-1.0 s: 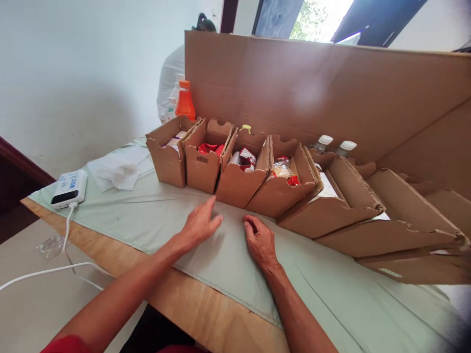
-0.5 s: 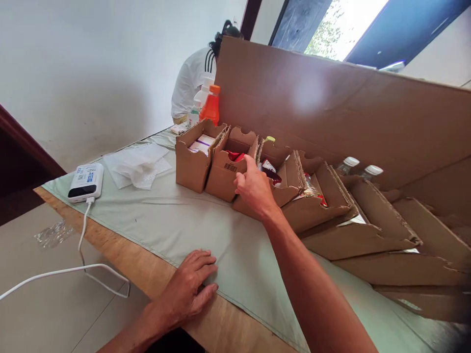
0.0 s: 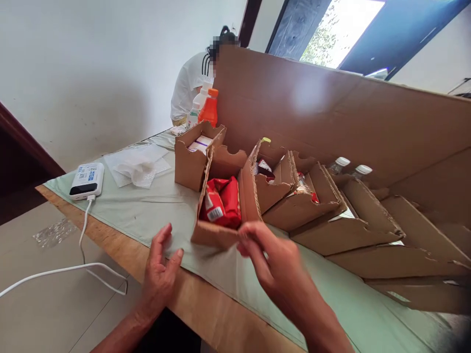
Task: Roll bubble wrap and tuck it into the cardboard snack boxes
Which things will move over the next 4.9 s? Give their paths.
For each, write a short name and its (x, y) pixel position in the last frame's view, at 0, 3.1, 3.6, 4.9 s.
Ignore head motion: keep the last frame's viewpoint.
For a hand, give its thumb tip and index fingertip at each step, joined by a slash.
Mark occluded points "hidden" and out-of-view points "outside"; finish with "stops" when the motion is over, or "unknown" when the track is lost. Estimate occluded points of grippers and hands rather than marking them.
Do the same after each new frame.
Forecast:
cardboard box with red snack bags: (223, 201) (308, 239) stops
bubble wrap strip: (135, 170) (135, 170) (234, 277) (184, 268)
left hand: (179, 246)/(170, 226) (189, 254)/(193, 232) (192, 256)/(196, 242) (174, 266)/(172, 252)
right hand: (247, 235)/(241, 240) (214, 251)/(220, 224) (279, 351)/(294, 321) (233, 269)/(225, 241)

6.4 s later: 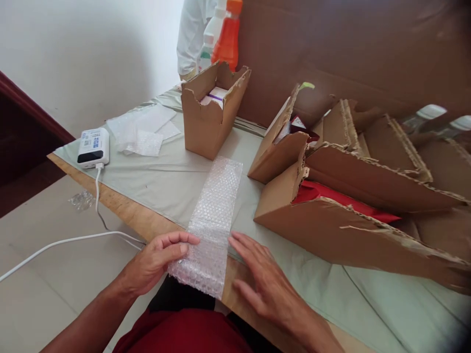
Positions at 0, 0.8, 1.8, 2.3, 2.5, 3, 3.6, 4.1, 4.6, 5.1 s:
cardboard box with red snack bags: (350, 216) (350, 216) (350, 216) (350, 216) (350, 216) (350, 216) (350, 216) (350, 216) (343, 224) (360, 231)
bubble wrap strip: (211, 226) (218, 199) (222, 205) (222, 214) (220, 212) (217, 216) (217, 243) (282, 312) outside (412, 224)
left hand: (192, 244)/(198, 243) (201, 232)/(212, 224) (206, 226)/(211, 214) (205, 220)/(211, 209) (205, 234)/(213, 221) (204, 217)/(206, 204) (213, 247)/(211, 220) (266, 244)/(267, 205) (305, 233)/(329, 233) (299, 238)/(318, 234)
right hand: (242, 276)/(227, 241) (233, 223)/(236, 204) (229, 242)/(218, 232) (234, 244)/(226, 231) (230, 238)/(220, 227) (227, 238)/(218, 225) (228, 259)/(232, 231) (310, 336)/(300, 314) outside (302, 200)/(299, 206)

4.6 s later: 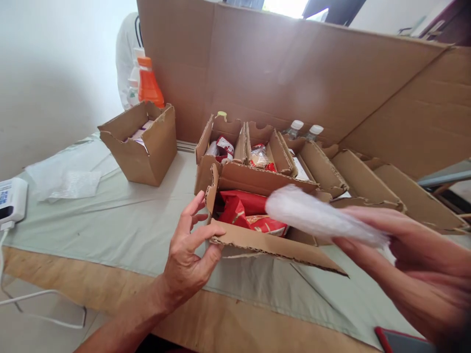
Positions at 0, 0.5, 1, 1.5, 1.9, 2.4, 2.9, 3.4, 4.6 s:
cardboard box with red snack bags: (261, 218) (264, 220) (261, 217) (261, 211) (266, 215) (204, 203) (155, 222) (138, 202) (179, 150)
bubble wrap strip: (320, 218) (274, 211) (243, 206) (222, 203) (222, 203) (222, 203) (222, 203) (222, 203) hidden
left hand: (216, 238)/(228, 233) (216, 243)/(225, 236) (216, 243)/(224, 235) (204, 241)/(196, 210) (237, 239)/(228, 212) (162, 238)/(149, 223) (125, 274)/(116, 255) (135, 279)/(105, 252) (188, 200)/(181, 175)
right hand: (323, 227)/(318, 206) (223, 207)/(223, 213) (225, 207)/(215, 210) (359, 226)/(356, 209) (307, 252)/(297, 243) (247, 254)/(245, 235) (201, 231)/(201, 217) (180, 186)/(189, 168) (196, 192)/(190, 194)

